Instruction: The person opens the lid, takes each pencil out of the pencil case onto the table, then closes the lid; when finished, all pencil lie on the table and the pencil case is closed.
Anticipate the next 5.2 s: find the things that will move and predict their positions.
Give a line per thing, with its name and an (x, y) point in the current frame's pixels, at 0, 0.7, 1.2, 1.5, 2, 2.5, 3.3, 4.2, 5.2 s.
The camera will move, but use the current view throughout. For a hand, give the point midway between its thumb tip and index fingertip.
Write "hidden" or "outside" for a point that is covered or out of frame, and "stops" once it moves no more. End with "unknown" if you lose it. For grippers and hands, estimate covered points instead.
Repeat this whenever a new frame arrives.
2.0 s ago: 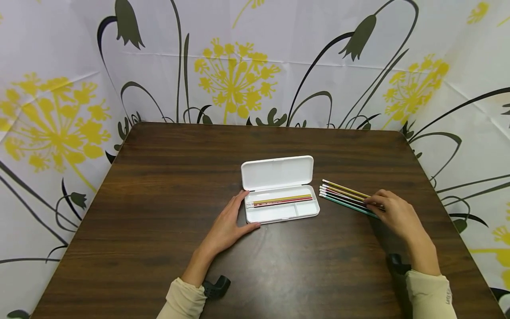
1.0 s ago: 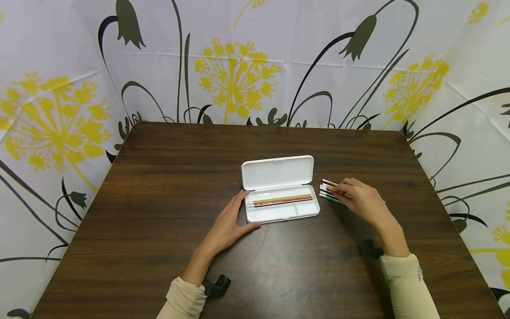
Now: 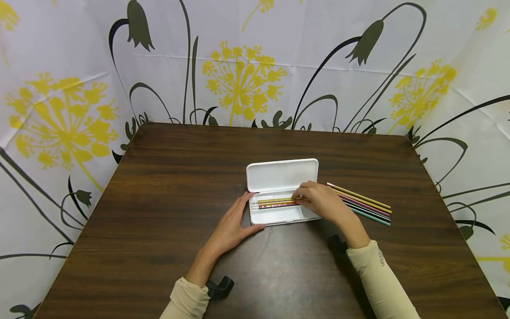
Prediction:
yellow pencil: (283, 199) (283, 200) (313, 195) (361, 189) (359, 188) (357, 191) stops
yellow pencil: (283, 203) (283, 203) (283, 203) (283, 203) (283, 203) (283, 203) (283, 203) (284, 202) (302, 195)
right hand: (284, 201) (285, 200) (314, 197) (361, 196) (360, 192) (357, 196) (295, 195) (281, 201) (301, 196)

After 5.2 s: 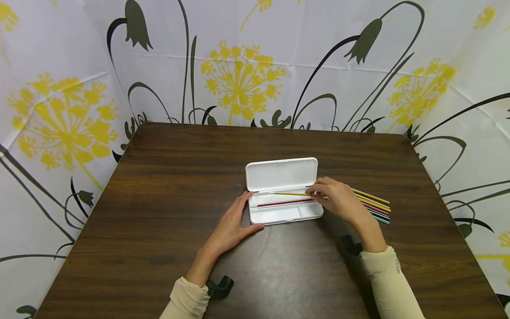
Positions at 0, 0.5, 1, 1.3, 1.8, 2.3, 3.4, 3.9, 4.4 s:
yellow pencil: (301, 194) (358, 191) stops
red pencil: (284, 203) (284, 203) (284, 203) (284, 203) (284, 203) (284, 203) (283, 203) (283, 195) (334, 195)
right hand: (300, 195) (358, 200) (354, 190) (355, 191) (353, 191) (346, 188) (273, 202) (275, 197) (328, 197)

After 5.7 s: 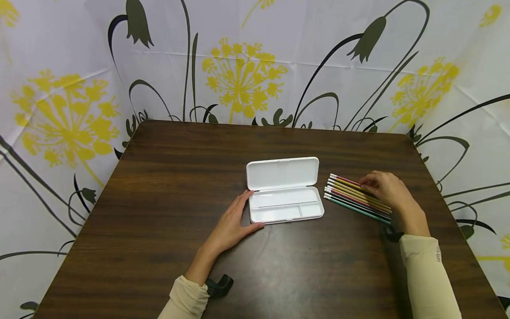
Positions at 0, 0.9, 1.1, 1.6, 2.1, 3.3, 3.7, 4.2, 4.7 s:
silver pencil: (284, 205) (284, 205) (284, 205) (284, 205) (284, 205) (307, 195) (357, 198) stops
right hand: (349, 186) (310, 191) (292, 198) (280, 201) (280, 200) (307, 197) (363, 208) (356, 208) (354, 208)

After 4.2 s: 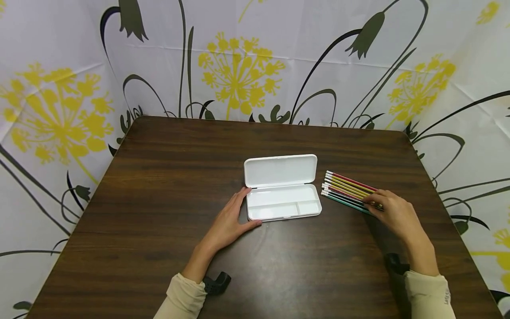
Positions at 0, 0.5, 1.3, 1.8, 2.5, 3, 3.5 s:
white pencil case with hinged lid: (282, 188) (282, 188) (282, 188) (282, 188) (282, 189) (282, 201) (282, 202)
right hand: (353, 204) (351, 204) (343, 194) (297, 154) (297, 161) (295, 200) (293, 203)

